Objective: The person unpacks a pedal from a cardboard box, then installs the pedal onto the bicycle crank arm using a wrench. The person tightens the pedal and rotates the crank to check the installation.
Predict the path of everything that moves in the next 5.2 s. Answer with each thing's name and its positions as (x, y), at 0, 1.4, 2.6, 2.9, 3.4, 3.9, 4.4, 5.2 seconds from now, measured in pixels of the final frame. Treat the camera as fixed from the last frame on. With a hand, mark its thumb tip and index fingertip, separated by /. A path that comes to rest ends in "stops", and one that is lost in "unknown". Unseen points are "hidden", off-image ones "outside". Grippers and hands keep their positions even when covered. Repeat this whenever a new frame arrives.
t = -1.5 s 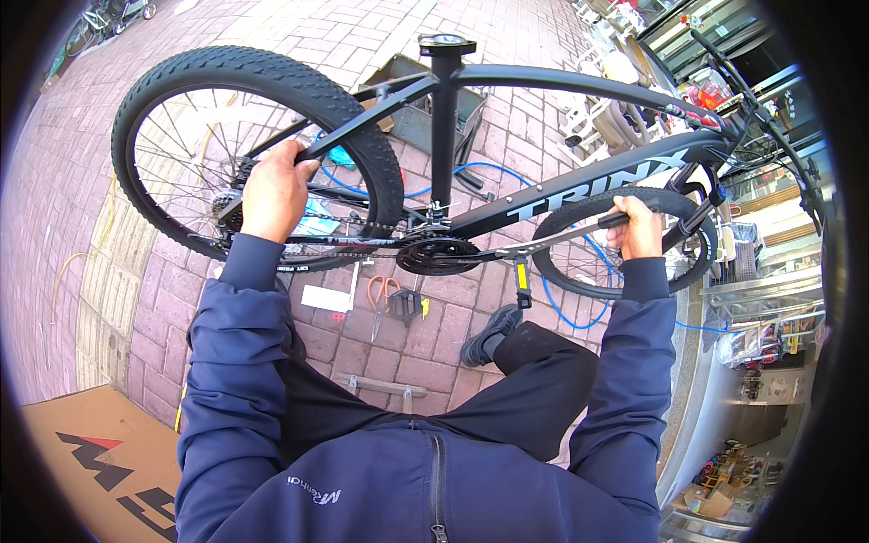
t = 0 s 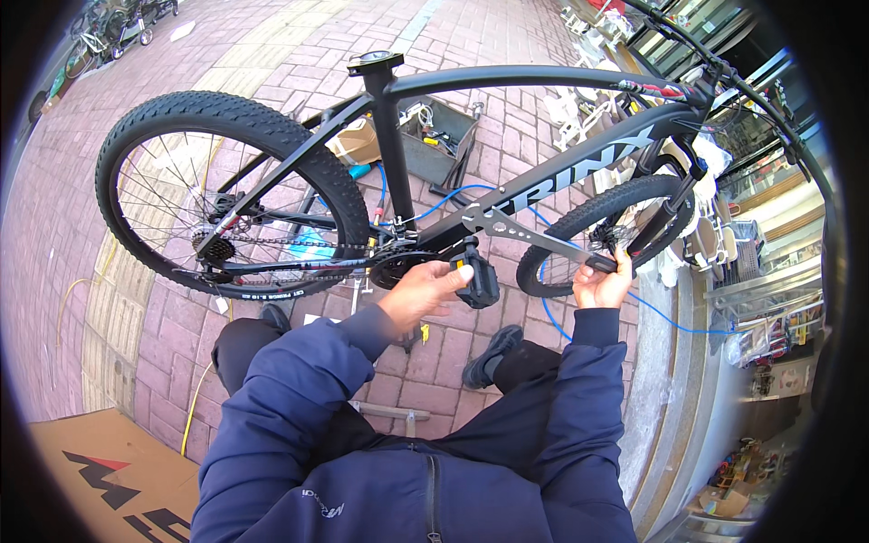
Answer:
black TRINX bicycle: (399, 183) (399, 183) (404, 179) (405, 181) (403, 178) (396, 188) (413, 187) (420, 188)
flat pedal wrench with black handle: (539, 240) (397, 268) (401, 293) (403, 294) (401, 294) (408, 300) (419, 310) (420, 316)
black pedal with yellow reflectors: (477, 278) (346, 309) (371, 325) stops
left hand: (467, 269)/(463, 274) (337, 305)/(333, 306) (279, 195)/(267, 197) (281, 195)/(266, 198) (279, 204)/(266, 210) (294, 203)/(282, 215) (302, 204)/(290, 214) (300, 213)/(288, 223)
right hand: (622, 245)/(608, 257) (460, 258)/(458, 257) (440, 295)/(451, 287) (441, 296)/(448, 297) (438, 292)/(441, 292) (444, 303)/(451, 307) (454, 314)/(465, 313) (450, 321)/(461, 321)

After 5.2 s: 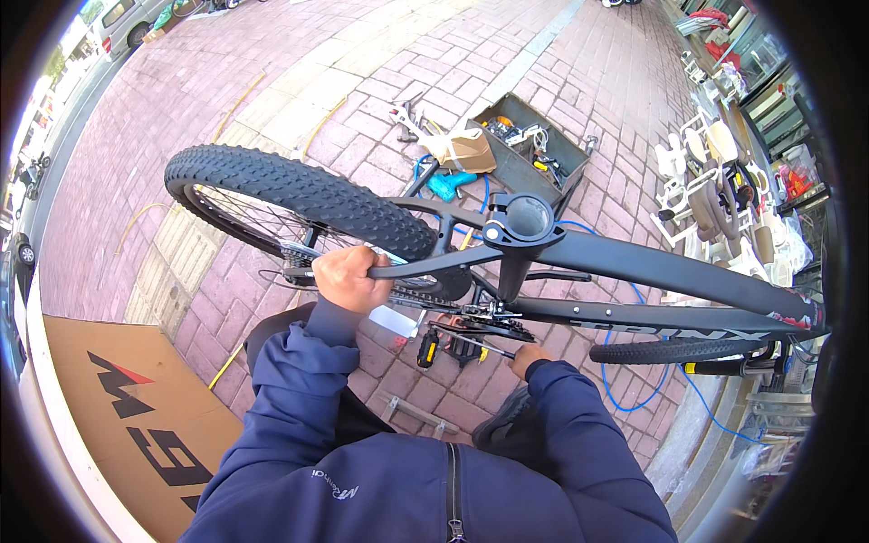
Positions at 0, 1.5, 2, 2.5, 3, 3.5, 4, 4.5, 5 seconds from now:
black TRINX bicycle: (513, 271) (498, 214) (488, 224) (485, 219) (485, 219) (484, 216) (488, 219) (502, 225) (502, 225)
flat pedal wrench with black handle: (482, 345) (469, 397) (472, 402) (457, 378) (449, 349) (472, 377) (521, 350) (570, 283) (659, 349)
black pedal with yellow reflectors: (464, 350) (464, 350) (464, 350) (464, 350) (456, 359) (487, 375) (537, 399) (540, 359) (520, 265)
left hand: (382, 257)/(368, 269) (389, 199)/(377, 189) (377, 186)/(359, 161) (454, 274)/(459, 266) (457, 280)/(462, 269) (480, 260)/(467, 260) (485, 256)/(473, 254) (541, 368)/(542, 352) (518, 269)/(511, 261)
right hand: (508, 361)/(518, 361) (493, 413)/(503, 410) (480, 420)/(488, 415) (487, 377)/(489, 377) (464, 351)/(465, 349) (500, 382)/(501, 378) (562, 398)/(563, 388) (551, 366)/(551, 351) (595, 363)/(591, 373)

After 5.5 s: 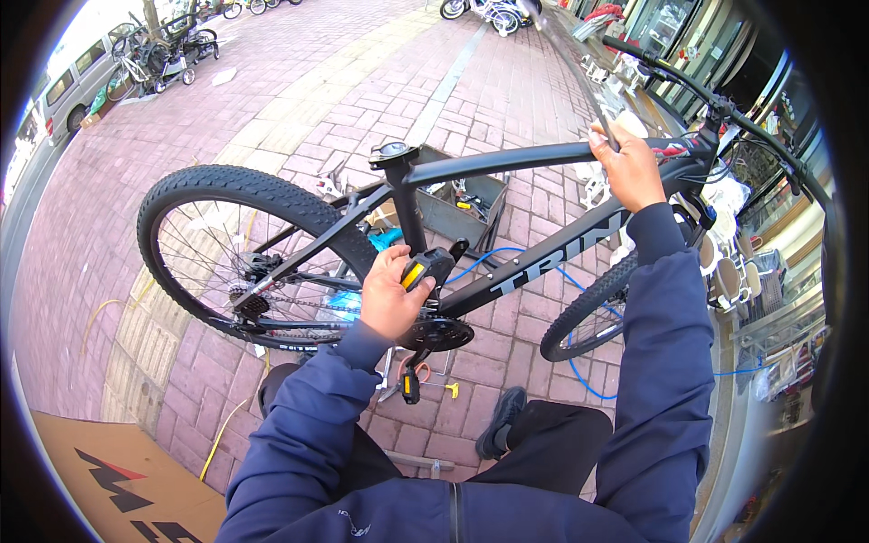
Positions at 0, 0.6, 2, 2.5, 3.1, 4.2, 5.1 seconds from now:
black TRINX bicycle: (411, 228) (415, 215) (437, 186) (442, 221) stops
flat pedal wrench with black handle: (589, 95) (605, 100) (669, 109) (586, 398) (520, 180) (488, 193) (491, 207)
black pedal with yellow reflectors: (428, 270) (438, 271) (484, 259) (455, 217) (463, 214) (467, 224) (467, 228)
left hand: (428, 282)/(419, 260) (442, 290)/(438, 270) (497, 270)/(492, 258) (461, 220)/(444, 226) (463, 217)/(445, 210) (483, 266)/(468, 262) (474, 251)/(464, 262)
right hand: (592, 136)/(596, 136) (623, 163)/(626, 155) (656, 173)/(658, 168) (517, 397)/(510, 392) (501, 230)/(511, 234) (486, 232)/(492, 232) (480, 242)/(486, 246)

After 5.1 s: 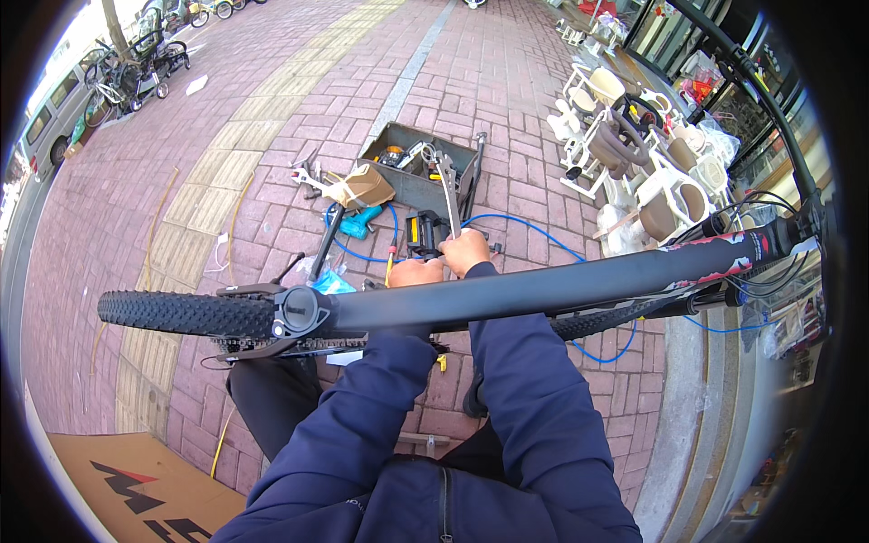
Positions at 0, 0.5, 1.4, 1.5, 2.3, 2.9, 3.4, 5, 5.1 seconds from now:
black TRINX bicycle: (367, 312) (367, 312) (367, 312) (367, 312) (367, 312) (367, 312) (367, 312) (381, 332) (377, 328)
flat pedal wrench with black handle: (452, 204) (425, 189) (454, 194) (454, 194) (466, 187) (452, 201) (455, 210) (483, 263) (485, 264)
left hand: (432, 263)/(425, 271) (436, 257)/(427, 269) (444, 277)/(438, 269) (441, 277)/(435, 270) (449, 275)/(440, 270) (445, 272)/(440, 271) (444, 269)/(437, 273) (421, 339)/(413, 324) (427, 348)/(410, 321)
right hand: (442, 242)/(450, 244) (410, 236)/(443, 234) (445, 237)/(444, 239) (447, 239)/(448, 241) (461, 226)/(470, 235) (466, 247)/(478, 254) (475, 258)/(495, 265) (528, 268)/(547, 263) (528, 267)/(546, 263)

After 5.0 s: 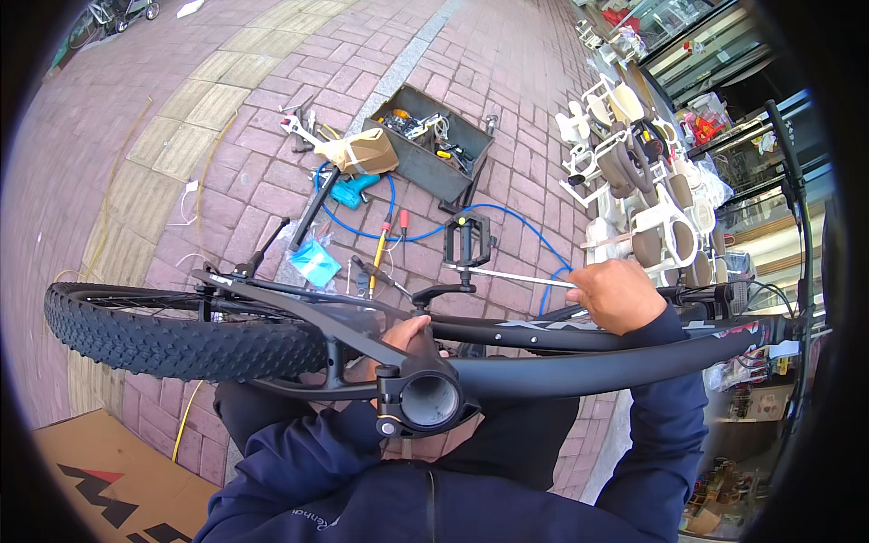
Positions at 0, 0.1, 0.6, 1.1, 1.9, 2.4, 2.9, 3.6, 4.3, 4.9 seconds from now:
black TRINX bicycle: (424, 350) (426, 350) (419, 348) (420, 348) (424, 347) (427, 345) (428, 346) (431, 357) (432, 331) (418, 324)
flat pedal wrench with black handle: (523, 278) (524, 280) (534, 264) (546, 272) (552, 271) (560, 271) (556, 266) (435, 270) (550, 255) (399, 262)
black pedal with yellow reflectors: (467, 240) (467, 240) (467, 240) (467, 240) (467, 240) (489, 244) (469, 239) (421, 265) (477, 239) (371, 253)
left hand: (433, 343)/(422, 323) (440, 354)/(423, 322) (427, 356)/(418, 330) (430, 357)/(417, 328) (437, 359)/(422, 321) (427, 346)/(426, 318) (437, 351)/(429, 321) (443, 358)/(432, 322) (432, 338)/(432, 320) (425, 335)/(428, 311)
right hand: (570, 294)/(586, 292) (569, 292)/(584, 292) (592, 261)/(606, 252) (617, 280)/(624, 261) (583, 255)/(599, 256) (601, 238)/(610, 262) (624, 232)/(622, 251) (444, 246)/(461, 253) (615, 212)/(614, 232) (412, 237)/(425, 241)

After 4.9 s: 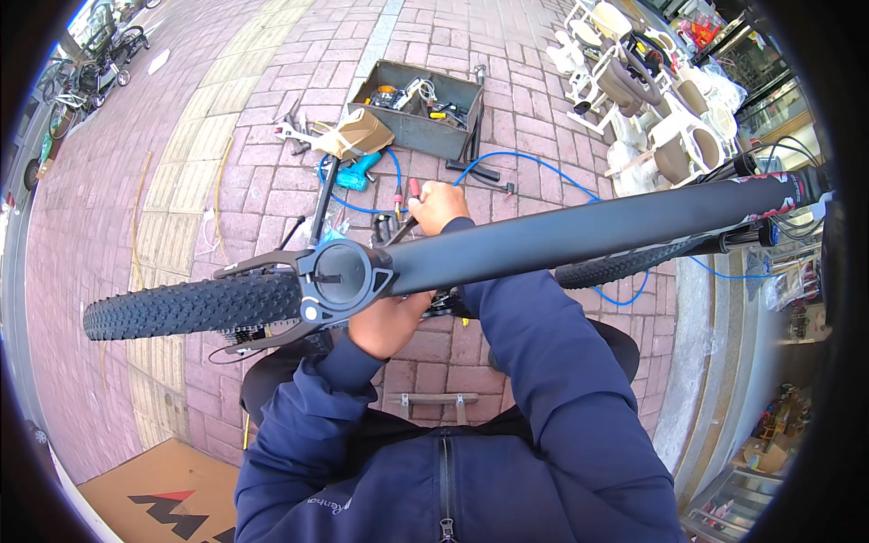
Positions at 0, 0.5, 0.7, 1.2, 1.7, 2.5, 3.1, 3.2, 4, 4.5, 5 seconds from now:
black TRINX bicycle: (394, 271) (404, 262) (402, 256) (409, 267) (402, 256) (408, 253) (411, 250) (411, 250) (402, 249) (400, 248) (407, 259)
flat pedal wrench with black handle: (405, 228) (522, 178) (556, 151) (539, 155) (528, 154) (523, 157) (520, 158) (519, 159) (551, 142) (516, 144) hidden
black pedal with yellow reflectors: hidden hidden (395, 361) (395, 361) (395, 361) hidden hidden hidden (405, 362) (428, 356) hidden
black pedal with yellow reflectors: (384, 228) (493, 179) (479, 163) (484, 170) hidden hidden hidden hidden (467, 159) (426, 163) hidden
left hand: (430, 289)/(427, 264) (424, 283)/(420, 277) (423, 278)/(414, 251) (434, 283)/(428, 279) (423, 273)/(411, 249) (427, 275)/(418, 251) (431, 273)/(420, 250) (429, 272)/(418, 249) (423, 273)/(413, 249) (424, 272)/(410, 248) (429, 277)/(424, 270)
right hand: (411, 200)/(426, 201) (521, 148)/(536, 148) (572, 117)/(584, 128) (584, 88)/(595, 104) (529, 119)/(549, 121) (467, 143)/(476, 137) (490, 134)/(498, 126) (512, 122)/(524, 122) (571, 108)/(583, 111) (549, 98)/(556, 103) (376, 187)/(395, 188)

